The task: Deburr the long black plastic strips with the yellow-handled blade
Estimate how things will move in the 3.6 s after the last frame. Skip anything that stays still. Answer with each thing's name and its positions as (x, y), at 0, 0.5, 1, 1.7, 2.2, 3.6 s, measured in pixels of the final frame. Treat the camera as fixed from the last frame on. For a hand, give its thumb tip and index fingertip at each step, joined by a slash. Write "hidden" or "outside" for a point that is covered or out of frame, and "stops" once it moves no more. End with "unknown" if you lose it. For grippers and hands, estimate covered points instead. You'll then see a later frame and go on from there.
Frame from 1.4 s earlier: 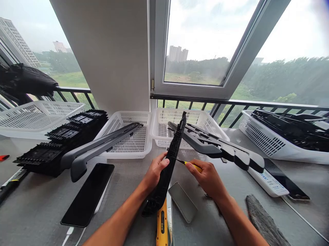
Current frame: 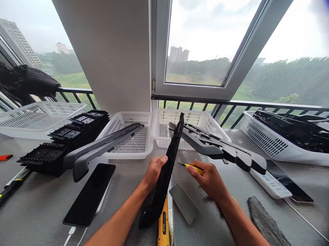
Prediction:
left hand: (169, 155)/(164, 167) (168, 154)/(164, 167) (168, 155)/(163, 167) (168, 156)/(162, 167) (167, 153)/(163, 165) (169, 154)/(170, 163)

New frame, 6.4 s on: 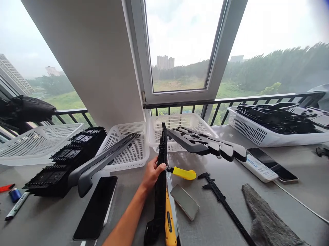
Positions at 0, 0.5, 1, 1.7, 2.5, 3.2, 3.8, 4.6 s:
yellow-handled utility knife: (180, 173) (179, 173) (180, 173) (175, 171) (174, 173) (172, 176) (177, 169) (179, 169)

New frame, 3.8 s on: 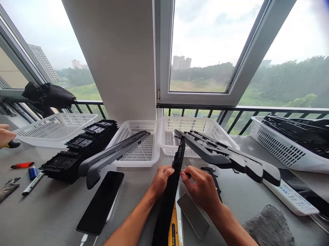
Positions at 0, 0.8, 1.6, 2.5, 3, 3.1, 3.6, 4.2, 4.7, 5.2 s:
long black plastic strip: (172, 187) (172, 189) (174, 189) (174, 190) (174, 191) (174, 191) (175, 193) (176, 192) (165, 183) (174, 185)
yellow-handled utility knife: (189, 176) (191, 178) (196, 178) (198, 178) (196, 179) (195, 179) (195, 179) (197, 178) (201, 181) (205, 184)
left hand: (177, 168)/(170, 177) (178, 167)/(169, 178) (179, 173)/(172, 180) (181, 175)/(175, 181) (180, 177)/(175, 182) (180, 177)/(175, 182) (185, 178)/(178, 184) (185, 177)/(179, 185) (169, 159)/(165, 169) (169, 160)/(172, 170)
right hand: (182, 171)/(185, 179) (181, 172)/(187, 180) (185, 171)/(191, 182) (185, 170)/(192, 182) (185, 171)/(191, 182) (184, 171)/(191, 182) (186, 172)/(189, 180) (187, 171)/(193, 180) (190, 172)/(189, 181) (213, 159)/(195, 168)

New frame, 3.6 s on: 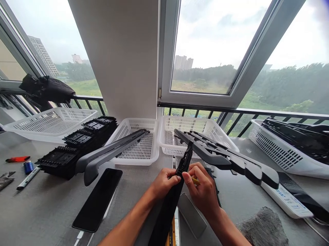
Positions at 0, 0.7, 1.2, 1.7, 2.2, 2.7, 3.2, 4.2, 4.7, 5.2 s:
long black plastic strip: (174, 193) (174, 192) (164, 182) (172, 185) (171, 184) (181, 181) (184, 180) (180, 166) (180, 165) (182, 167)
yellow-handled utility knife: (194, 180) (196, 178) (200, 181) (204, 185) (189, 166) (186, 166) (193, 164) (183, 174) (182, 174) (186, 172)
left hand: (184, 178)/(177, 184) (184, 177)/(177, 185) (169, 159)/(164, 168) (169, 159)/(171, 169) (166, 157)/(170, 163) (169, 161)/(170, 160) (169, 160)/(170, 160) (165, 160)/(168, 153) (162, 156)/(169, 152) (164, 157)/(170, 153)
right hand: (185, 172)/(188, 181) (187, 171)/(192, 180) (190, 172)/(188, 181) (213, 161)/(194, 168) (187, 168)/(183, 158) (187, 177)/(182, 157) (192, 171)/(186, 159) (179, 177)/(178, 167) (182, 176)/(176, 163) (185, 174)/(179, 160)

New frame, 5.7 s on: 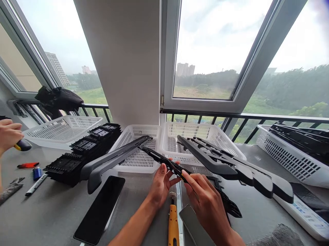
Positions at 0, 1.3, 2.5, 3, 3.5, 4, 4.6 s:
long black plastic strip: (184, 174) (187, 180) (168, 194) (166, 197) (166, 198) (162, 197) (161, 196)
yellow-handled utility knife: (185, 179) (196, 176) (195, 179) (198, 182) (204, 174) (207, 173) (195, 183)
left hand: (164, 163)/(172, 160) (161, 161)/(171, 162) (170, 163)/(179, 179) (171, 164)/(184, 178) (172, 166)/(181, 176) (169, 167)/(174, 182) (170, 165)/(188, 173)
right hand: (188, 184)/(180, 171) (197, 178)/(190, 166) (194, 180)/(187, 172) (196, 182)/(189, 174) (202, 174)/(198, 165) (203, 173)/(198, 167) (192, 180)/(189, 179)

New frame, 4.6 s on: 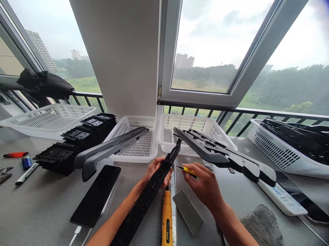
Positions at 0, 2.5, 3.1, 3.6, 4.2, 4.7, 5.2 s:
long black plastic strip: (156, 183) hidden (155, 189) (156, 189) (154, 189) (153, 189) (156, 187)
yellow-handled utility knife: (188, 172) (200, 166) (204, 163) (201, 162) stops
right hand: (185, 169)/(182, 168) (194, 159)/(191, 165) (198, 158)/(195, 163) (198, 157)/(195, 167) (197, 158)/(196, 165) (195, 159)/(194, 166) (194, 159)/(192, 167)

